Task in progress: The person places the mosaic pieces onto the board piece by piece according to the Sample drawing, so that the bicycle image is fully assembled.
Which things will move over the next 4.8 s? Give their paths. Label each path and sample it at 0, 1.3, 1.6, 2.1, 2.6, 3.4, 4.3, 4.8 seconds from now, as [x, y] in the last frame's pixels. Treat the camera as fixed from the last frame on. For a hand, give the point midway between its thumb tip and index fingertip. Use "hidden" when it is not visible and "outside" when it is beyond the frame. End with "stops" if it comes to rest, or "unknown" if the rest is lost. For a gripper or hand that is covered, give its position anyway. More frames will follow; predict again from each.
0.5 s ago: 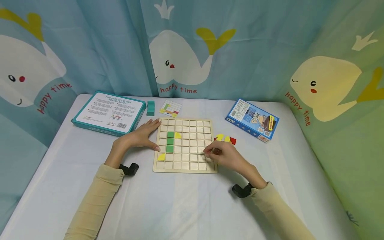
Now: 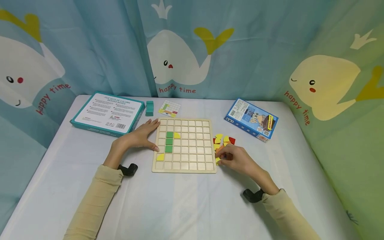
yellow quarter-circle mosaic piece: [218, 160] [218, 162] [211, 160] [199, 157] [189, 157] [174, 156] [168, 158] [168, 157]
right hand: [225, 160] [225, 163] [219, 160] [206, 157] [196, 156] [180, 155] [174, 156] [175, 154]

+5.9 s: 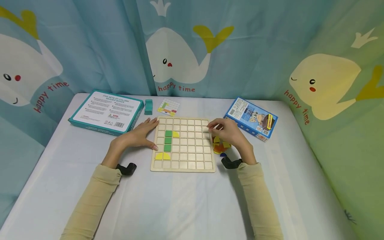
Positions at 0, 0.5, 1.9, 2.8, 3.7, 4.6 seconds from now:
yellow quarter-circle mosaic piece: [216, 140] [217, 140] [209, 138] [182, 147] [159, 161] [158, 163]
right hand: [216, 130] [225, 136] [216, 137] [189, 145] [167, 160] [163, 162]

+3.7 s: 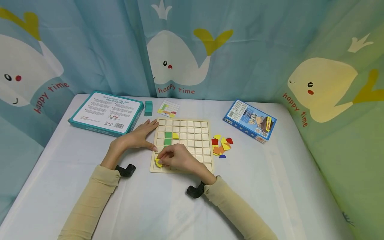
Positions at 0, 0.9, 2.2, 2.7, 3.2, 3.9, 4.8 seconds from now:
right hand: [166, 161] [163, 163] [208, 146] [226, 138] [226, 136] [224, 136] [222, 138]

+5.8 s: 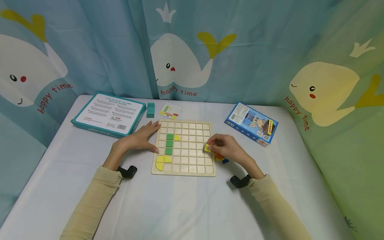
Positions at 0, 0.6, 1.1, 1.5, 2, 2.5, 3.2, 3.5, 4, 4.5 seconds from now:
yellow quarter-circle mosaic piece: [208, 148] [193, 155] [178, 160] [171, 163] [167, 167] stops
right hand: [215, 147] [200, 154] [185, 158] [178, 162] [173, 166] [173, 166] [172, 168] [172, 167] [174, 165] [174, 166]

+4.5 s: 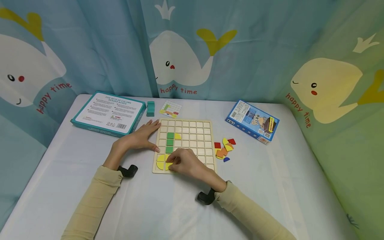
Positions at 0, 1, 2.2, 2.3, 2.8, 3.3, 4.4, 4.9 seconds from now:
orange square mosaic piece: [220, 154] [220, 154] [220, 154] [220, 154] [220, 153] [218, 151] [195, 150] [187, 151]
right hand: [175, 165] [204, 154] [228, 150] [227, 152] [227, 155] [224, 148] [203, 150] [197, 151]

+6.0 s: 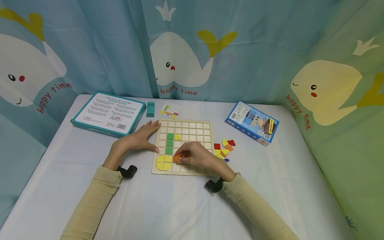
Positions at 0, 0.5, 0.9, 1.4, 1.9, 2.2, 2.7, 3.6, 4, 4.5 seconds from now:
orange square mosaic piece: [229, 148] [229, 148] [229, 148] hidden hidden hidden [226, 151] [224, 154] stops
right hand: [184, 160] [185, 160] [199, 156] [219, 150] [228, 148] [231, 150] [232, 154] [231, 158] stops

